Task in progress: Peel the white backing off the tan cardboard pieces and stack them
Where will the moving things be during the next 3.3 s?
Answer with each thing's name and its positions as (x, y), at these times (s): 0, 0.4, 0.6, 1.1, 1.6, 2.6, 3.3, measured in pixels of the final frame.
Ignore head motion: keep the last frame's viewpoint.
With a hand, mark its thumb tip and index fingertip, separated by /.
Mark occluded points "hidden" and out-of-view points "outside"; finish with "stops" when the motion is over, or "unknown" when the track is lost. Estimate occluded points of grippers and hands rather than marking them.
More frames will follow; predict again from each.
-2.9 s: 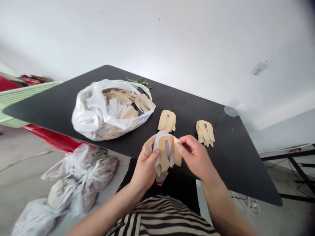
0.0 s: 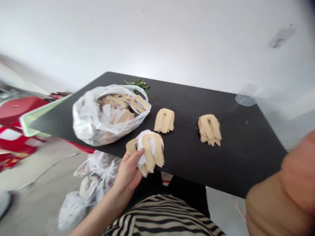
bunch of tan and white cardboard pieces: (146, 152) (148, 154) (152, 155) (144, 154) (136, 151) (142, 154) (147, 157)
tan U-shaped cardboard piece: (153, 149) (156, 150) (158, 152) (151, 151) (160, 120) (158, 123) (158, 123)
left hand: (146, 149)/(142, 140) (147, 150)/(144, 141) (149, 151)/(147, 141) (141, 149)/(142, 139) (133, 148)/(131, 140) (136, 153)/(137, 141) (146, 154)/(144, 142)

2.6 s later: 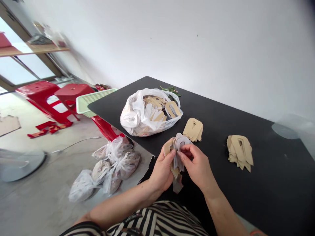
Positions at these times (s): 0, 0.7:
left hand: (176, 149)/(173, 139) (185, 153)/(179, 142)
right hand: (179, 153)/(180, 151) (185, 156)/(184, 156)

